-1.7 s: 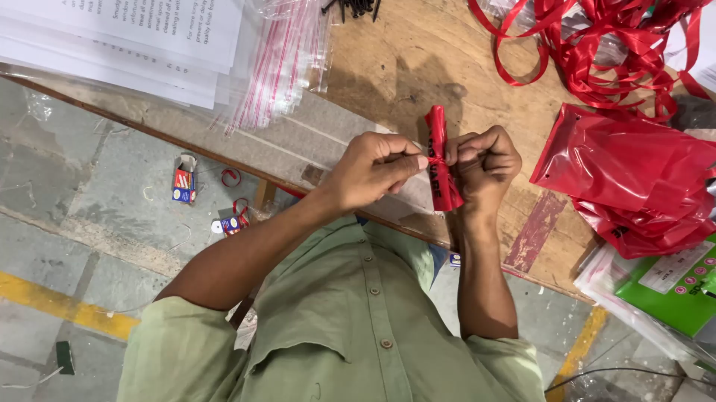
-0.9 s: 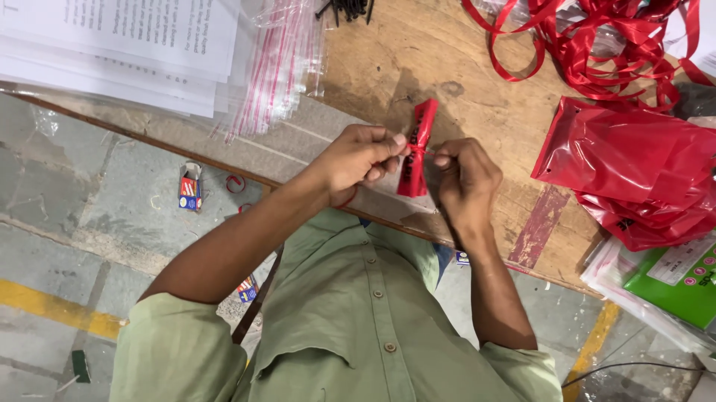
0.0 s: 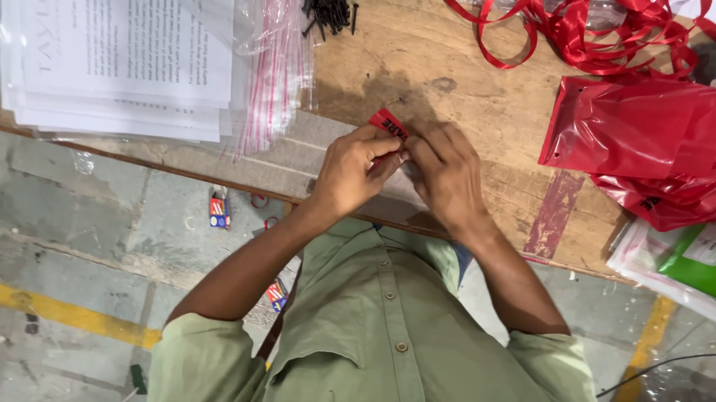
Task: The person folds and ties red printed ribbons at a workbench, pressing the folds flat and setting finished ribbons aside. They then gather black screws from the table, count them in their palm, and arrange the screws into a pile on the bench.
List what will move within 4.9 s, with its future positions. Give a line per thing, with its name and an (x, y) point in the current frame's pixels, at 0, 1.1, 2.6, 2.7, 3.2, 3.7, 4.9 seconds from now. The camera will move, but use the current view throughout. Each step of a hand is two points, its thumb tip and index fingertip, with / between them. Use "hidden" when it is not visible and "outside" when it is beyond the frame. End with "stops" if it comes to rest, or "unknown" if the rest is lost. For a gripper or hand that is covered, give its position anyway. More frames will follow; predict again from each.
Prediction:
rolled red printed plastic packet: (396, 132) (473, 163) (419, 154) (421, 153) (423, 140) (400, 141) (379, 131)
long red satin ribbon: (380, 162) (418, 142) (368, 173) (369, 174) (408, 145) (401, 144) (409, 129)
left hand: (401, 156)/(400, 144) (415, 151)/(427, 140) (388, 141)/(394, 145) (391, 145)/(397, 147) (390, 145)/(395, 147) (390, 144)/(395, 142) (402, 142)/(405, 132)
right hand: (411, 160)/(408, 138) (413, 139)/(414, 141) (407, 167)/(409, 147) (407, 166)/(411, 146) (428, 148)/(429, 141) (408, 155)/(412, 136) (439, 118)/(439, 110)

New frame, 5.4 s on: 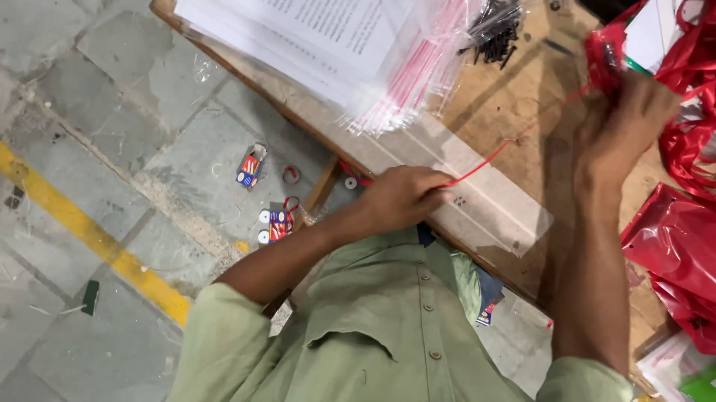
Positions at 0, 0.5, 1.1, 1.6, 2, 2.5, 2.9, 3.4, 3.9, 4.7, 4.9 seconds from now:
rolled red printed plastic packet: (604, 61) hidden hidden hidden hidden outside stops
long red satin ribbon: (481, 166) (464, 133) (491, 116) (478, 101) (461, 114) (520, 141) (544, 154) (530, 166) (528, 163) (535, 165) (564, 183)
shallow wooden drawer: hidden hidden hidden hidden (542, 247) (556, 283) stops
silver cutter blade: hidden hidden hidden hidden (532, 232) (535, 239) (535, 238) (528, 245) (525, 247) (552, 252) (527, 244)
left hand: (447, 197)/(452, 184) (416, 183)/(420, 164) (441, 181)/(424, 163) (427, 164)/(410, 159) (409, 199)/(391, 176) (443, 212)/(437, 201) (457, 234)/(456, 219) (452, 240)/(450, 225) (453, 240)/(451, 227) (462, 243)/(462, 230) (484, 271)/(500, 246)
right hand: (592, 114)/(603, 91) (532, 256)/(528, 247) (498, 262)/(499, 250) (484, 263)/(484, 253) (545, 320)/(546, 310) (548, 264)/(552, 258) (544, 260)/(556, 255) (536, 268)/(548, 268) (534, 267)/(546, 262) (549, 272)/(565, 262) (531, 259)/(530, 251)

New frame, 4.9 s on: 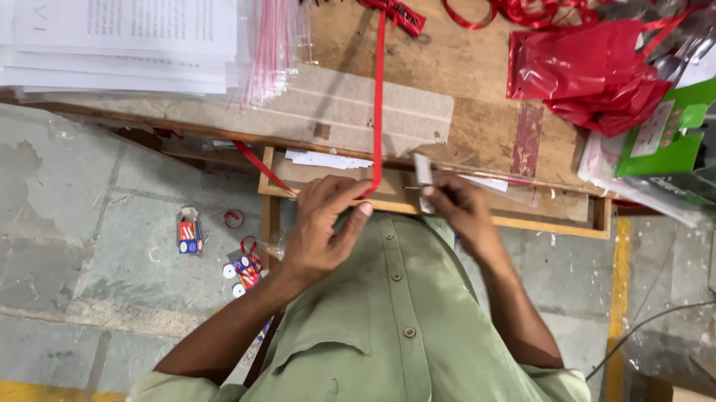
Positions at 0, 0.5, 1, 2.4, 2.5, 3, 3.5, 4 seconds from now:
long red satin ribbon: (378, 106) (367, 120) (388, 132) (360, 122) (366, 121) (357, 121) (310, 108) (267, 238)
silver cutter blade: (424, 182) (350, 207) (379, 212) hidden hidden hidden (478, 202) (447, 128)
left hand: (369, 209)/(370, 182) (339, 231)/(330, 221) (377, 216)/(381, 158) (385, 184)/(391, 177) (387, 183)/(391, 176) (380, 180)/(388, 177) (341, 155)/(340, 149) (275, 225)/(280, 159)
right hand: (429, 191)/(427, 186) (386, 198)/(378, 206) (401, 214)/(391, 219) (416, 202)/(410, 216) (416, 203)/(412, 218) (412, 203)/(409, 217) (468, 210)/(464, 218) (460, 144)/(456, 147)

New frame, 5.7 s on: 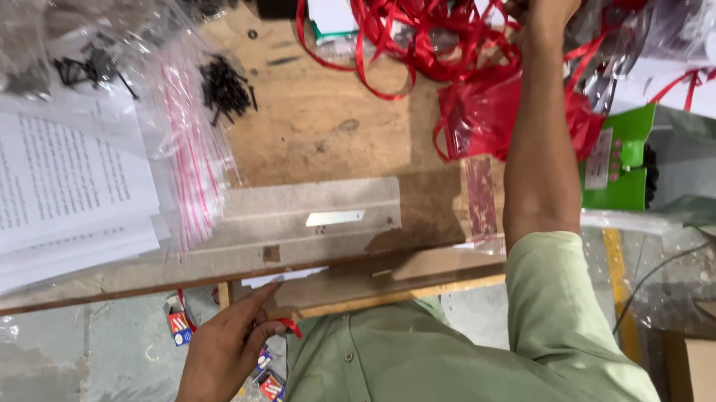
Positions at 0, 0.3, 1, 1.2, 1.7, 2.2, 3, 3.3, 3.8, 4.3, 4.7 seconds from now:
long red satin ribbon: (290, 326) (286, 312) (287, 293) (293, 297) (211, 362) (152, 388) (151, 393) hidden hidden hidden hidden
shallow wooden drawer: (392, 281) (392, 281) (392, 281) (392, 281) (392, 281) (392, 281) (392, 281) (392, 281) (341, 367) (404, 341) hidden
silver cutter blade: (336, 218) (336, 218) (336, 218) (336, 218) (336, 218) (327, 285) (335, 282) (324, 288) (307, 281) (464, 252) (491, 263)
left hand: (280, 327)/(275, 278) (276, 313)/(270, 267) (269, 292)/(272, 283) (269, 301)/(272, 288) (199, 373)/(196, 363) (143, 394)/(140, 391) outside/(159, 390) outside/(157, 371) (275, 374)/(243, 318) (274, 366)/(253, 319) (290, 366)/(277, 320)

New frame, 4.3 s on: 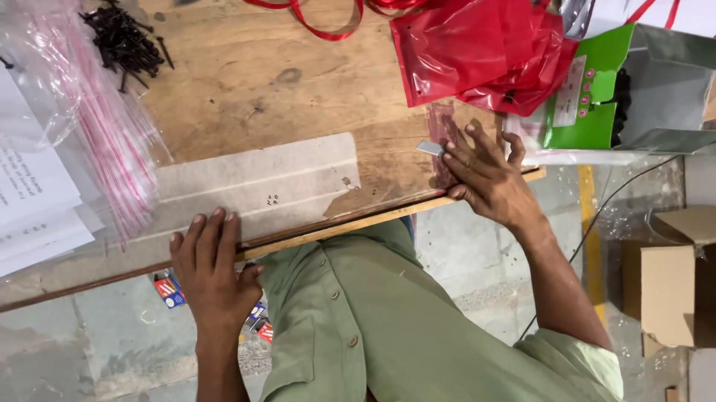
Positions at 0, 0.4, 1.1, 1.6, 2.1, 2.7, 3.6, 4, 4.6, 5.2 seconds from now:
silver cutter blade: (434, 150) (452, 161) stops
handful of black screws: (125, 45) (125, 45) (223, 124) (227, 138) (222, 146) (231, 150) (234, 158) (226, 171) (214, 163) (217, 172)
left hand: (257, 262)/(230, 216) (273, 262)/(255, 216) (260, 205)/(238, 178) (254, 150)/(247, 137) (258, 153)/(247, 133) (253, 150)/(238, 136) (261, 157)/(255, 152) (258, 174)/(213, 137) (222, 174)/(211, 157) (235, 175)/(212, 156)
right hand: (444, 194)/(441, 158) (264, 138)/(238, 103) (273, 133)/(251, 122) (309, 118)/(299, 107) (281, 138)/(269, 113) (317, 140)/(310, 113) (276, 164)/(262, 141) (323, 120)/(316, 105) (274, 142)/(271, 134) (270, 146)/(264, 136)

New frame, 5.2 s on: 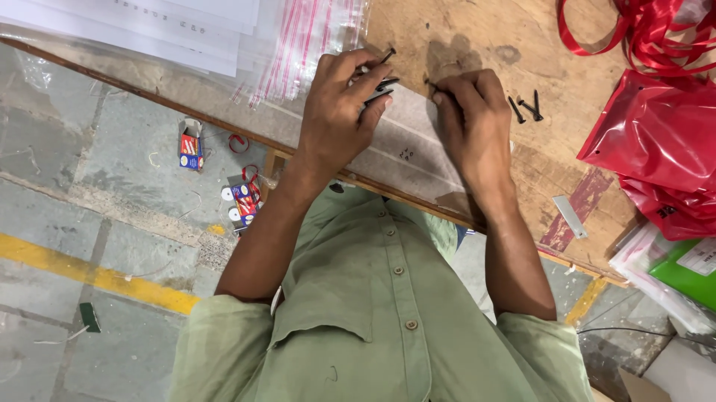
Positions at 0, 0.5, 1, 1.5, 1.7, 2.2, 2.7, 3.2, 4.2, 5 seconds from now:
handful of black screws: (380, 86) (388, 99) (384, 98) (386, 98) (386, 99) (385, 97) (405, 98) (394, 83) (387, 84) (373, 88)
small group of black screws: (526, 108) (526, 108) (526, 108) (526, 108) (526, 108) (533, 111) (530, 96) (545, 100) stops
left hand: (388, 100)/(389, 67) (395, 104)/(401, 80) (394, 104)/(399, 80) (394, 104)/(399, 80) (394, 104)/(399, 82) (394, 103)/(397, 82) (398, 108)/(410, 84) (388, 103)/(386, 94) (374, 82)/(374, 71) (377, 92)/(374, 82)
right hand: (441, 95)/(444, 82) (480, 159)/(487, 149) (510, 136)/(571, 118) (502, 134)/(581, 101) (501, 134)/(584, 102) (516, 128)/(606, 95) (534, 119)/(537, 85) (416, 88)/(410, 61) (416, 82)/(413, 64) (419, 76)/(418, 70)

